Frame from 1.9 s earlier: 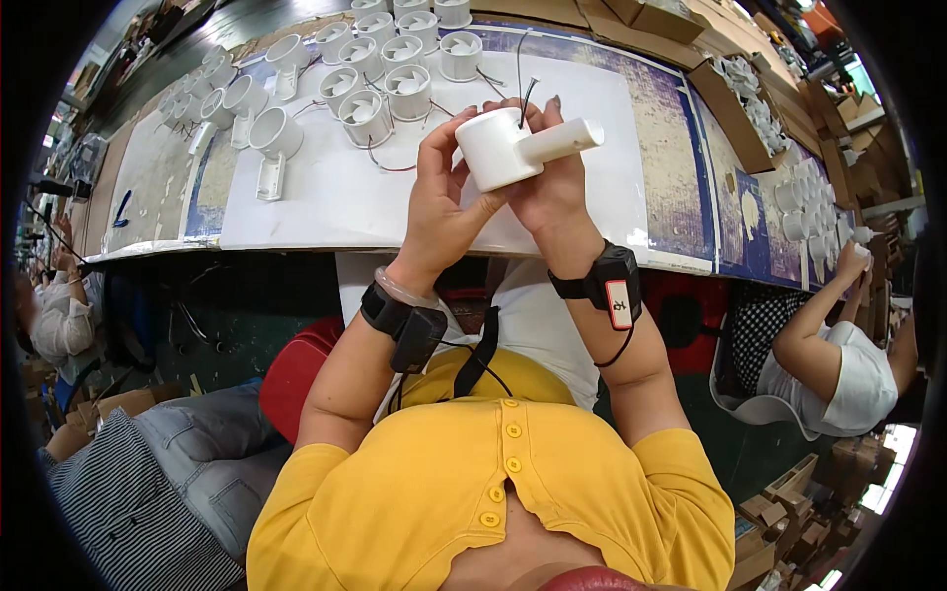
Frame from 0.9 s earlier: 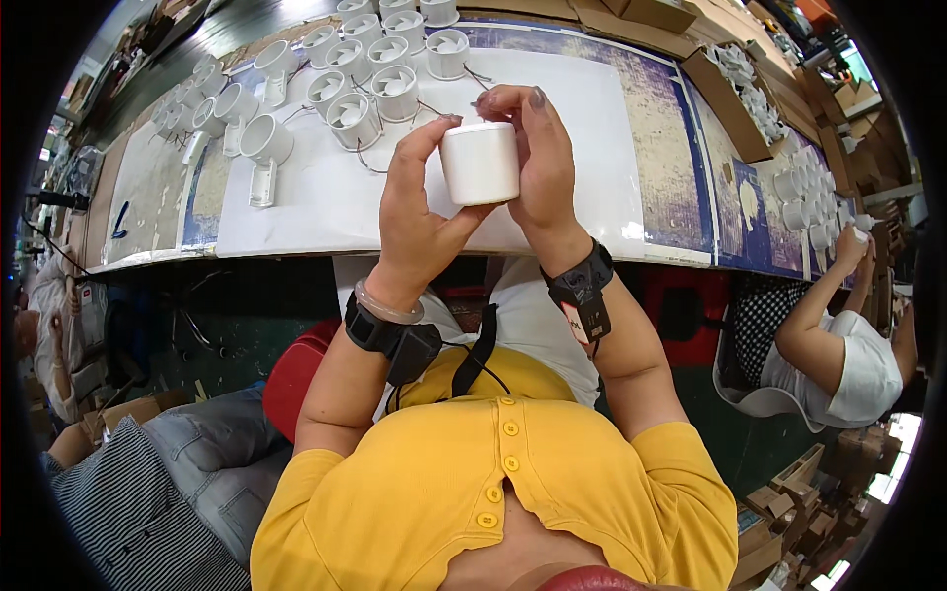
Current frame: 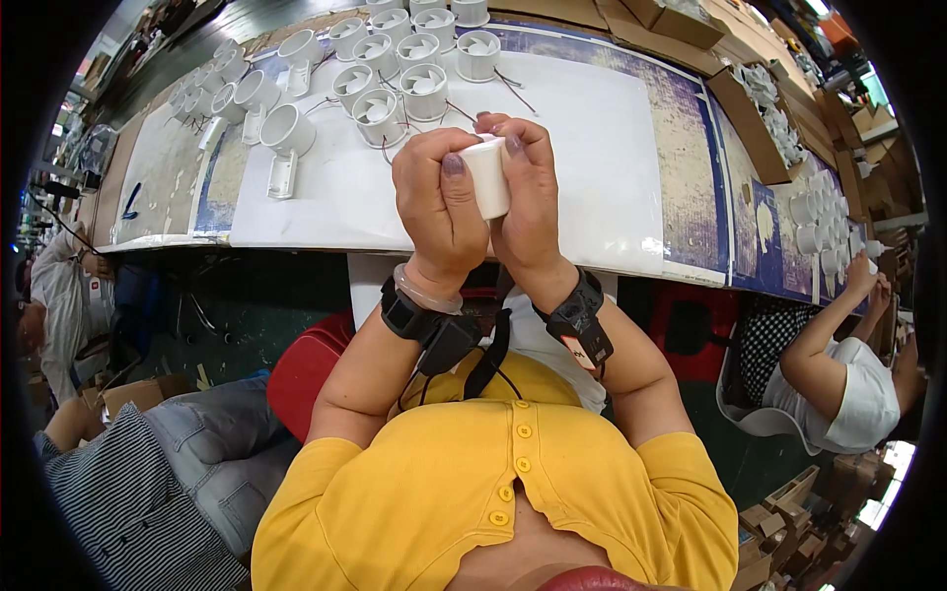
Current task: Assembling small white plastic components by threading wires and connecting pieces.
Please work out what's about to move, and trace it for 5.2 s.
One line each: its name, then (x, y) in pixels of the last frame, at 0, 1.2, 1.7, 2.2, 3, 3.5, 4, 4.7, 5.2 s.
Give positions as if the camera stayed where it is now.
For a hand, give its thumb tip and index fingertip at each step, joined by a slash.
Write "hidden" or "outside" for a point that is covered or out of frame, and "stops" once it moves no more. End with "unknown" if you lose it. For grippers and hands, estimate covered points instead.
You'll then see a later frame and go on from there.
white handheld fan assembly with wires: (484, 177) (460, 178) (504, 152) (234, 148) (194, 179) stops
white fan housing with handle: (287, 133) (287, 133) (287, 133) (287, 133) (287, 133) (306, 131) (352, 114) (362, 113) (425, 123)
white fan motor insert with wires: (380, 117) (380, 117) (380, 117) (380, 117) (380, 117) (380, 117) (431, 94) (437, 133) (564, 151)
left hand: (441, 153)/(462, 139) (480, 171)/(446, 127) (465, 204)/(437, 130) (239, 193)/(223, 183) (295, 155)/(253, 144) (321, 157)/(291, 148) (358, 147)/(361, 134) (388, 146)/(379, 127) (451, 153)/(423, 124)
right hand: (506, 141)/(496, 127) (510, 155)/(481, 132) (523, 124)/(519, 117) (562, 123)/(559, 86) (563, 141)/(564, 126) (378, 140)/(372, 92) (462, 118)/(457, 91) (448, 156)/(452, 104) (560, 175)/(571, 122)

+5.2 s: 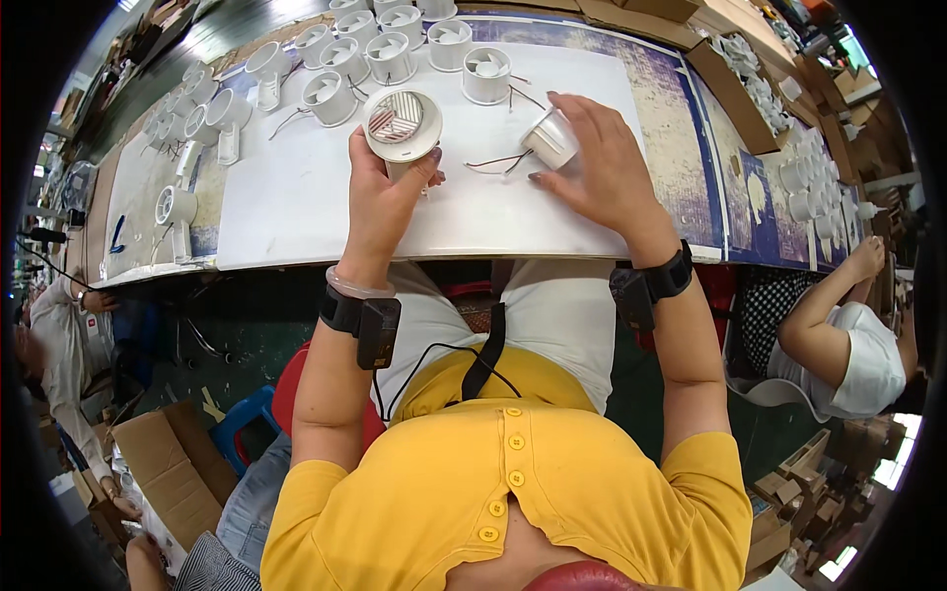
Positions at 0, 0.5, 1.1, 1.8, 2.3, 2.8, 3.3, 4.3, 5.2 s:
white fan housing with handle: (402, 126) (410, 130) (426, 131) (424, 130) (434, 135) (448, 130) stops
white fan motor insert with wires: (549, 140) (540, 167) (499, 170) (506, 171) (508, 174) (493, 187) (502, 177) (488, 191) (489, 188)
left hand: (433, 154)/(401, 127) (432, 164)/(395, 123) (442, 167)/(401, 119) (434, 167)/(396, 113) (443, 171)/(398, 113) (448, 175)/(403, 104) (444, 169)/(411, 111) (440, 168)/(421, 115) (445, 169)/(430, 119)
right hand: (547, 165)/(553, 110) (523, 148)/(515, 138) (491, 141)/(489, 130) (501, 140)/(484, 135) (512, 140)/(485, 137) (484, 163)/(469, 152) (504, 142)/(490, 127) (470, 161)/(459, 144) (477, 154)/(472, 142)

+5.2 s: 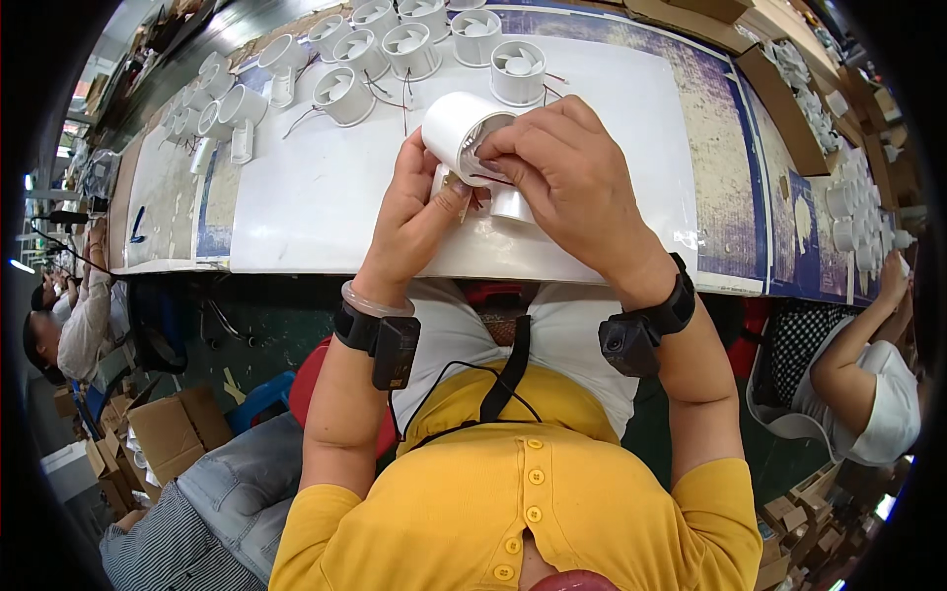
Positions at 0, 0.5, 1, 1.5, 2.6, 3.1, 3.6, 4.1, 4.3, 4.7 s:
white fan housing with handle: (465, 136) (472, 139) (477, 138) (474, 137) (457, 127) (455, 119) (478, 136) (505, 151) (510, 155) (507, 175)
white fan motor insert with wires: (512, 204) (508, 207) (502, 218) (505, 213) (504, 186) (544, 152) (540, 144) (546, 129) (532, 122) (517, 133)
left hand: (464, 179)/(450, 121) (458, 182)/(449, 122) (449, 178)/(445, 112) (454, 179)/(444, 116) (448, 172)/(423, 103) (448, 170)/(420, 102) (462, 172)/(448, 115) (484, 180)/(476, 137) (491, 184)/(478, 162) (490, 174)/(484, 166)
right hand: (499, 164)/(493, 152) (490, 169)/(482, 161) (493, 184)/(477, 172) (495, 185)/(484, 168) (512, 159)/(506, 114) (513, 180)/(518, 106) (538, 161)/(491, 98) (534, 152)/(493, 103) (517, 145)/(479, 100) (508, 156)/(477, 110)

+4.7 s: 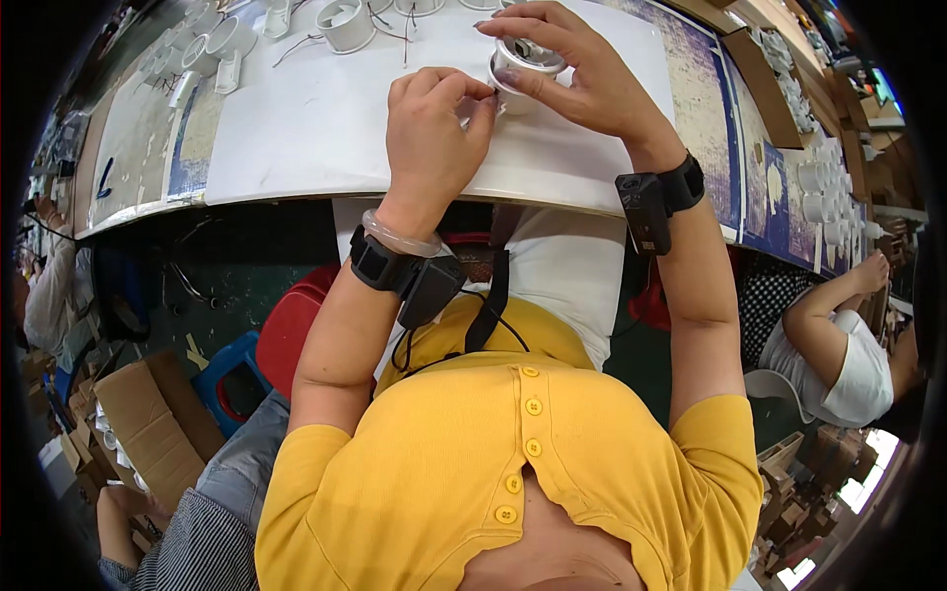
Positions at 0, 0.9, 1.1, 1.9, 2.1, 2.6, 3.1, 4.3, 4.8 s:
white fan housing with handle: (515, 95) (517, 92) (516, 90) (517, 92) (515, 92) (522, 91) (526, 89) (457, 66) (476, 81)
white fan motor insert with wires: (528, 59) (526, 61) (527, 58) (523, 65) (521, 70) (537, 61) (526, 54) (466, 38) (477, 46)
left hand: (486, 104)/(482, 96) (486, 112)/(476, 109) (480, 113)/(471, 110) (491, 105)/(482, 100) (489, 107)/(480, 102) (446, 42)/(474, 41) (501, 42)/(525, 52) (494, 56)/(449, 16) (450, 40)/(451, 30)
right hand: (516, 80)/(496, 33) (530, 75)/(494, 38) (526, 74)/(496, 37) (521, 79)/(491, 46) (517, 83)/(488, 49) (540, 96)/(503, 42) (548, 50)/(492, 39) (503, 85)/(506, 66) (518, 81)/(510, 78)

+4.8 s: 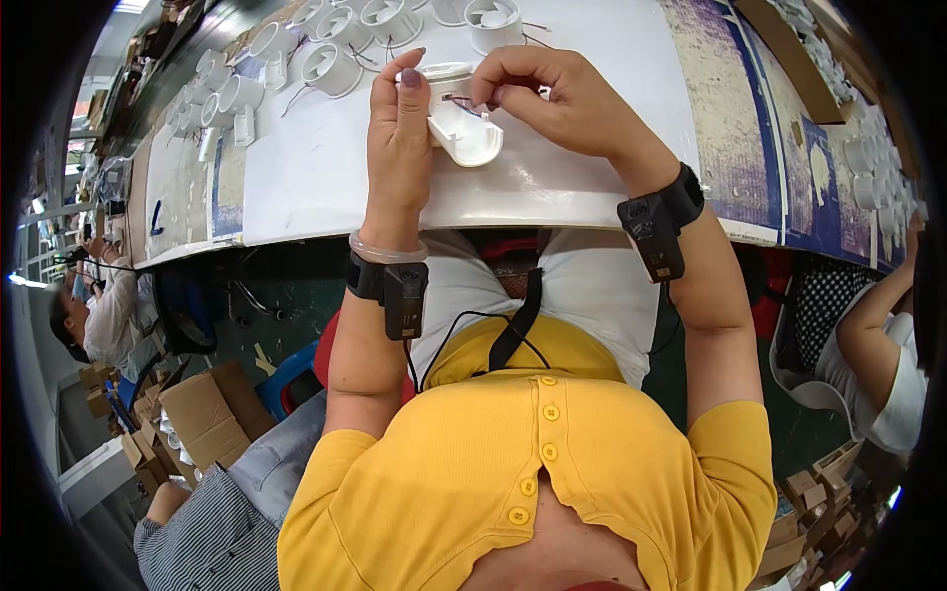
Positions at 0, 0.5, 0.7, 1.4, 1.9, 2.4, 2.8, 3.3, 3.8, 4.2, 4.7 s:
white fan housing with handle: (456, 106) (471, 108) (483, 116) (481, 137) (483, 143) (463, 140) (485, 147) (461, 151) (493, 153) (506, 154) (471, 151)
white fan motor insert with wires: (448, 71) (469, 73) (465, 80) hidden hidden hidden hidden (463, 113) hidden hidden hidden
left hand: (413, 74)/(423, 58) (453, 73)/(437, 61) (492, 111)/(454, 65) (507, 157)/(484, 90) (504, 162)/(490, 101) (479, 156)/(469, 103) (496, 168)/(489, 102) (499, 187)/(453, 104) (533, 194)/(489, 103) (543, 166)/(492, 93) (531, 171)/(489, 94)
right hand: (495, 100)/(487, 98) (494, 96)/(498, 110) (505, 77)/(499, 99) (496, 102)/(502, 123) (490, 68)/(488, 91) (498, 117)/(523, 131) (503, 101)/(537, 121) (526, 81)/(502, 86) (491, 116)/(474, 110) (489, 93)/(477, 89) (486, 126)/(462, 119)

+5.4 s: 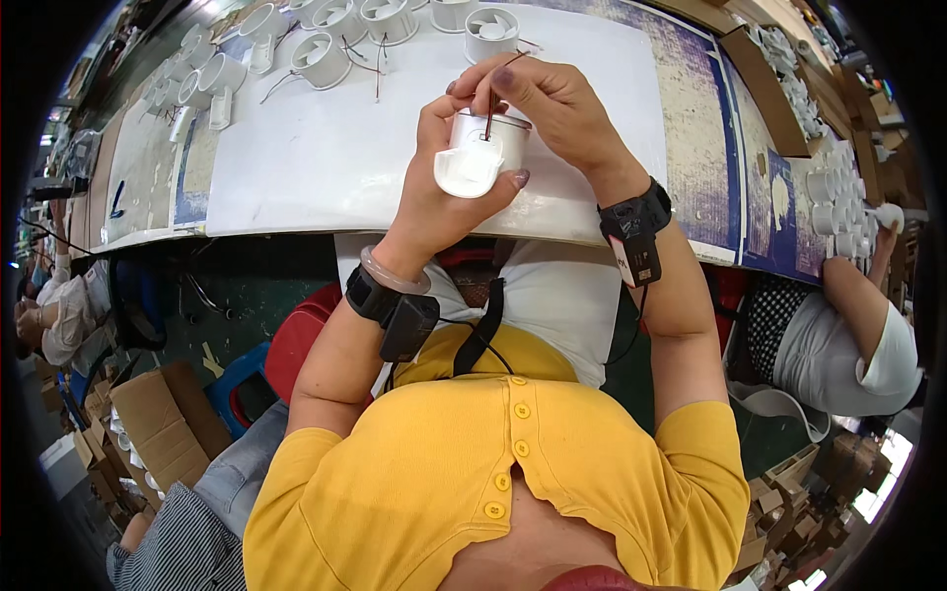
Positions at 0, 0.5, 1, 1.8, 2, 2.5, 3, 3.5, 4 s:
white fan housing with handle: (484, 151) (496, 143) (501, 148) (500, 152) (499, 150) (477, 120) (494, 129) (487, 138) (510, 150)
left hand: (523, 176)/(473, 97) (541, 169)/(438, 75) (532, 165)/(442, 67) (533, 176)/(458, 65) (530, 175)/(459, 65) (513, 137)/(449, 61) (530, 149)/(484, 81) (514, 157)/(486, 91) (528, 163)/(504, 92)
right hand: (492, 85)/(469, 103) (488, 88)/(462, 98) (481, 93)/(464, 98) (483, 98)/(464, 107) (482, 97)/(461, 105) (501, 77)/(477, 72) (496, 70)/(479, 67) (496, 94)/(478, 74) (514, 61)/(488, 55)

